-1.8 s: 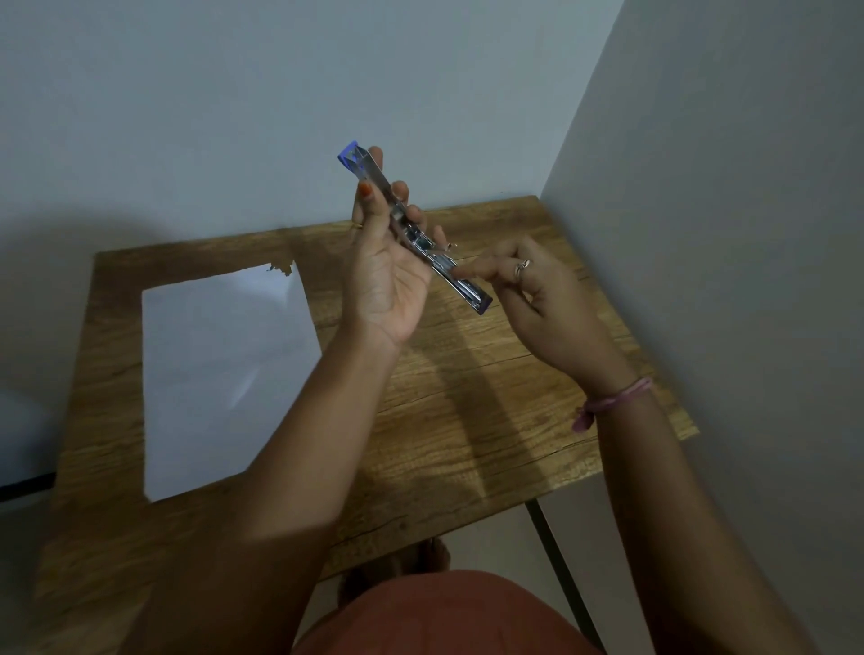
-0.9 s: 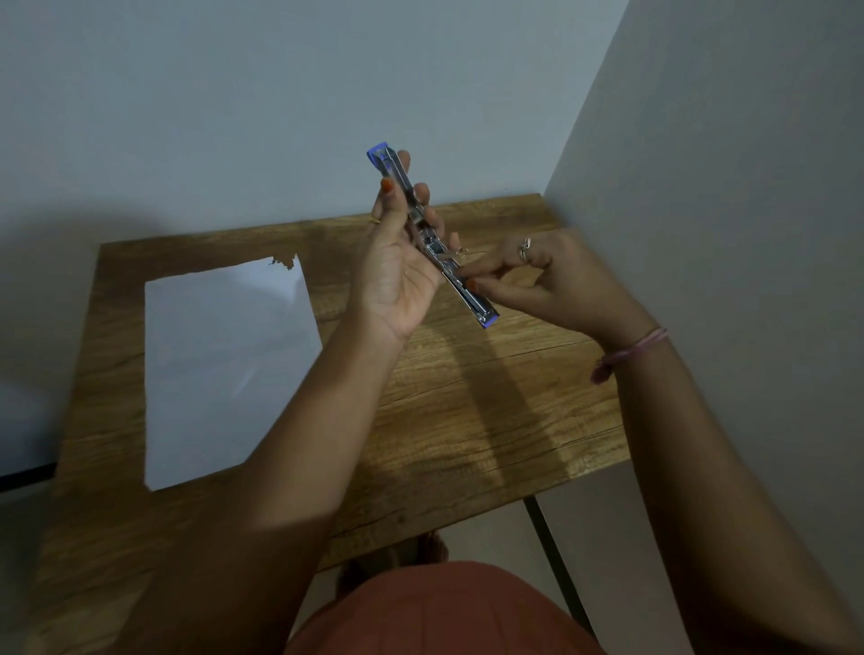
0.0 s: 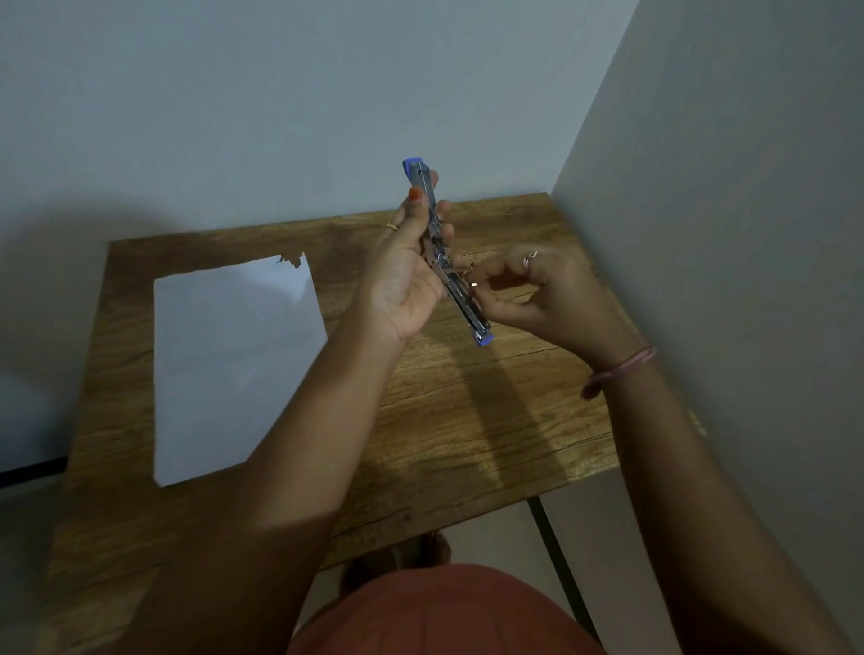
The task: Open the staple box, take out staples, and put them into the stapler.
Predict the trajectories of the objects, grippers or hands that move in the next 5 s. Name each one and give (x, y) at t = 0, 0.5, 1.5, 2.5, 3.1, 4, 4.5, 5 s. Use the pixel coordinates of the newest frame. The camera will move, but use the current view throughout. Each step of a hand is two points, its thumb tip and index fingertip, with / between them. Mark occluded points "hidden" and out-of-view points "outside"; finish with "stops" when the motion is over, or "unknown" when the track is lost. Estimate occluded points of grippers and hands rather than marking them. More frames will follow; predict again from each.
metal stapler with blue tips: (444, 257) (441, 255) (450, 273) (447, 279) (438, 267) (431, 259) (429, 264) (424, 258)
left hand: (424, 196)/(442, 181) (418, 192)/(436, 177) (428, 208)/(448, 194) (424, 215)/(446, 205) (412, 206)/(431, 193) (396, 202)/(411, 185) (394, 205)/(409, 185) (384, 203)/(398, 182)
right hand: (479, 292)/(475, 281) (481, 291)/(474, 274) (474, 312)/(468, 298) (477, 318)/(464, 304) (501, 307)/(481, 306) (538, 310)/(503, 291) (515, 298)/(460, 270) (484, 314)/(478, 277)

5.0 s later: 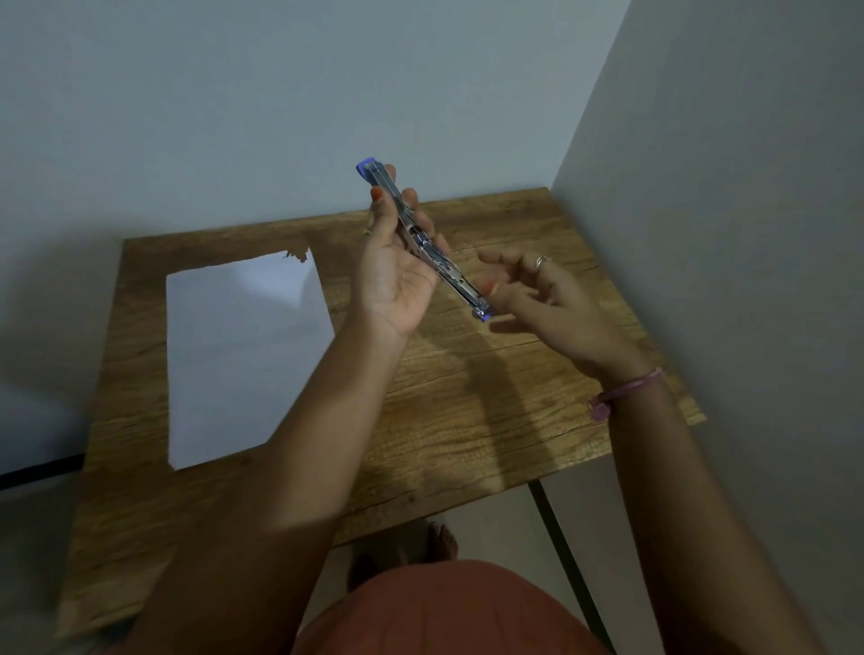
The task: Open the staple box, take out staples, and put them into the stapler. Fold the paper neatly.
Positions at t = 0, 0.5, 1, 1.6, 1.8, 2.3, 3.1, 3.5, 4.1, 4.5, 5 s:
metal stapler with blue tips: (424, 244) (435, 258) (466, 301) (461, 320) (460, 320) (452, 314) (456, 295) (454, 310) (452, 304) (452, 313) (452, 313)
left hand: (385, 192)/(399, 172) (397, 204)/(406, 187) (462, 290)/(475, 288) (466, 310)/(485, 314) (462, 309)/(481, 311) (468, 327)/(463, 317) (429, 317)/(410, 298) (397, 324)/(383, 306) (370, 314)/(360, 302) (245, 307)/(231, 298) (209, 364)/(167, 352)
right hand: (482, 297)/(476, 262) (489, 295)/(491, 263) (475, 278)/(469, 253) (461, 279)/(435, 293) (457, 283)/(434, 292) (441, 278)/(422, 300) (444, 300)/(451, 314) (445, 310)/(465, 324) (443, 298)/(465, 301) (361, 307)/(365, 305) (299, 342)/(318, 303)

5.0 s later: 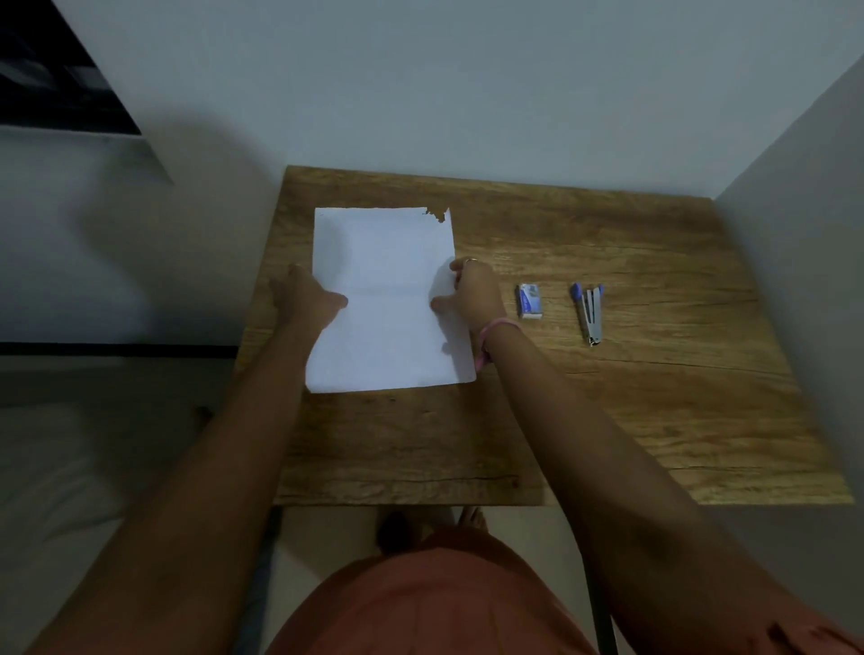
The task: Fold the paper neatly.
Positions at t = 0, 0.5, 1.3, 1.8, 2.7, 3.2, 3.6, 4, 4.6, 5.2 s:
white paper with torn corner: (387, 293) (392, 305) (382, 127) (416, 313) stops
left hand: (348, 302)/(313, 280) (334, 297)/(327, 297) (322, 201)/(320, 189) (369, 359)/(357, 350) (363, 323)/(345, 342) (362, 334)/(340, 342) (367, 344)/(343, 355) (368, 346)/(346, 355) (370, 345)/(345, 347) (381, 345)/(351, 333)
right hand: (431, 302)/(454, 268) (441, 296)/(452, 295) (492, 176)/(497, 190) (492, 338)/(490, 338) (487, 319)/(493, 338) (485, 316)/(492, 332) (485, 316)/(492, 330) (485, 319)/(497, 318) (481, 325)/(477, 329) (467, 324)/(491, 322)

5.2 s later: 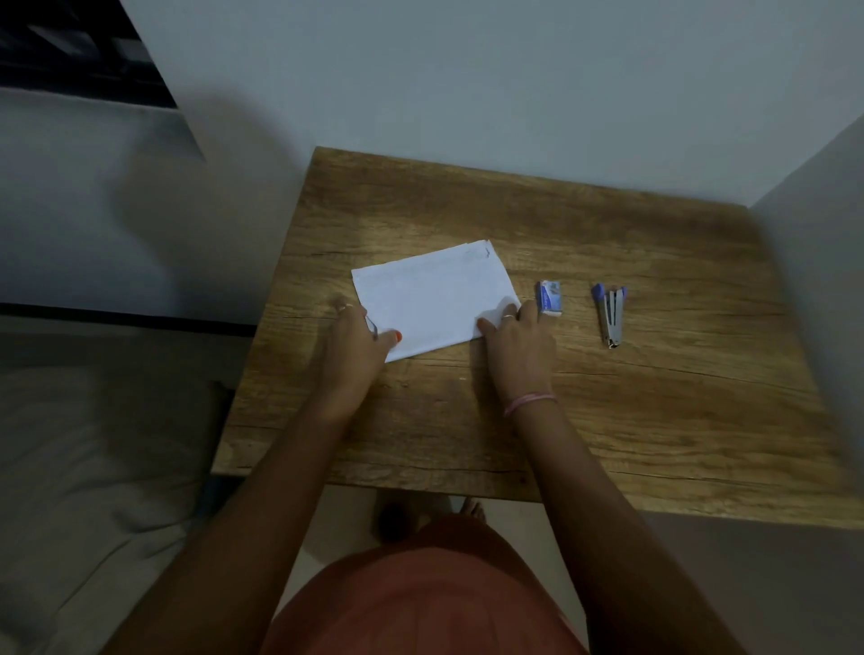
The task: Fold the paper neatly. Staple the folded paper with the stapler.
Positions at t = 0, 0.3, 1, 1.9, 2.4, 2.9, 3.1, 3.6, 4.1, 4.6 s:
metal stapler with blue tips: (612, 313) (612, 313) (612, 313) (612, 313) (612, 313) (612, 313) (612, 313) (612, 313) (614, 306) (675, 306)
white paper with torn corner: (435, 298) (436, 298) (436, 299) (437, 300) (434, 300) (430, 301) (450, 259) (503, 226) (526, 187) (618, 176)
left hand: (398, 332)/(369, 317) (396, 332)/(377, 325) (389, 353)/(371, 323) (388, 356)/(370, 320) (388, 359)/(371, 326) (371, 360)/(366, 326) (376, 325)/(375, 299) (442, 280)/(450, 248) (490, 259)/(481, 222) (568, 247)/(568, 209)
right hand: (485, 316)/(509, 316) (481, 321)/(520, 309) (408, 346)/(515, 303) (538, 312)/(555, 314) (495, 314)/(520, 309) (502, 317)/(507, 317) (516, 306)/(526, 306) (599, 255)/(594, 249) (596, 327)/(607, 314) (637, 308)/(627, 304)

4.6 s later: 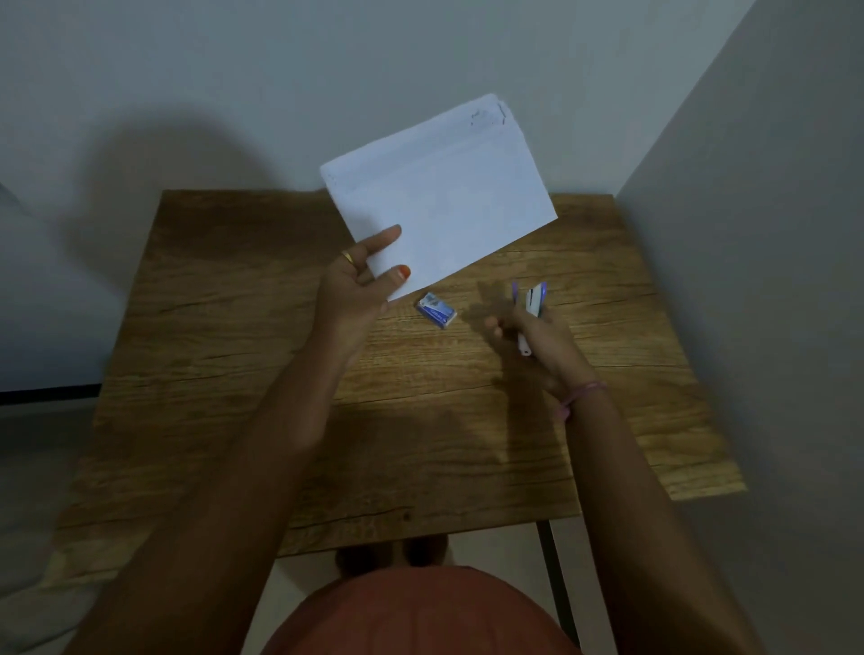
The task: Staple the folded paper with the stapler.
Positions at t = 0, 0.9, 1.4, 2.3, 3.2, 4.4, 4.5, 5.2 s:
metal stapler with blue tips: (531, 311) (501, 293) (498, 299) (489, 295) (486, 294) (506, 310) (504, 309) (515, 302)
white paper with torn corner: (439, 193) (517, 176) (510, 186) (487, 195) (496, 164) (535, 173) (536, 170) (519, 171)
left hand: (408, 270)/(398, 232) (474, 242)/(482, 196) (472, 244)/(484, 208) (521, 270)/(490, 252) (475, 216)/(494, 215) (539, 272)/(525, 243) (536, 276)/(521, 242) (510, 244)/(519, 254)
right hand: (501, 316)/(493, 313) (510, 259)/(481, 271) (496, 265)/(484, 272) (484, 264)/(470, 260) (479, 262)/(478, 278) (500, 273)/(488, 272) (492, 275)/(479, 273) (508, 264)/(490, 268)

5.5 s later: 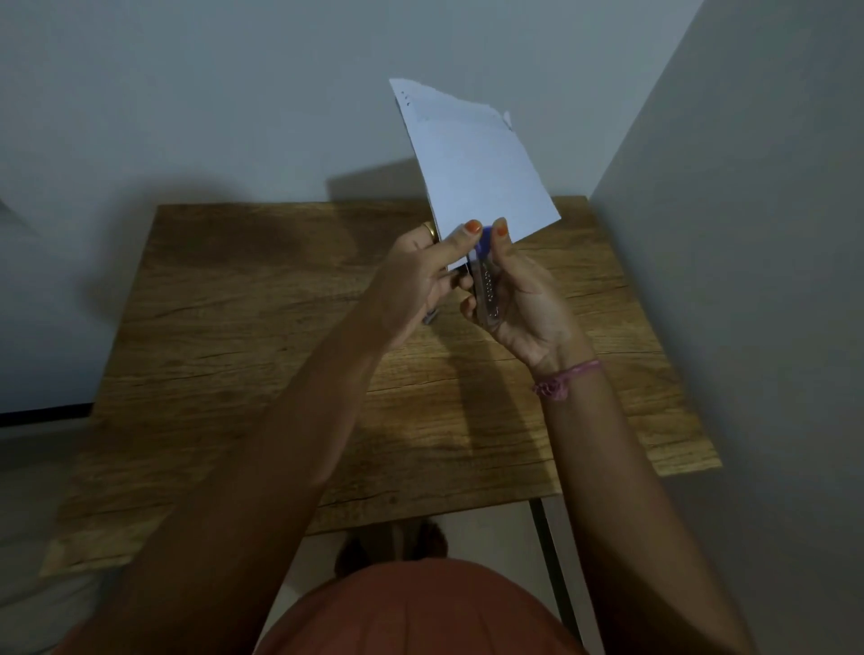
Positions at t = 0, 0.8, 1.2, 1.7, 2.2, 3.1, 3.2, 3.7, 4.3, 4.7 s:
metal stapler with blue tips: (485, 277) (465, 275) (464, 268) (454, 259) (460, 262) (449, 275) (449, 275) (447, 278) (461, 289) (456, 287)
white paper with torn corner: (471, 165) (465, 158) (447, 167) (434, 157) (433, 165) (442, 171) (443, 167) (431, 170) (433, 199) (420, 196)
left hand: (476, 229)/(493, 237) (486, 237)/(483, 225) (457, 209)/(470, 224) (433, 204)/(453, 211) (431, 208)/(455, 210) (465, 229)/(451, 224) (463, 229)/(452, 220) (442, 216)/(457, 219) (430, 227)/(450, 225) (417, 228)/(434, 227)
right hand: (482, 232)/(461, 250) (452, 232)/(448, 235) (452, 220)/(433, 231) (451, 213)/(429, 232) (461, 212)/(435, 236) (441, 234)/(422, 241) (440, 230)/(422, 237) (437, 225)/(418, 249) (452, 234)/(430, 260) (436, 245)/(423, 252)

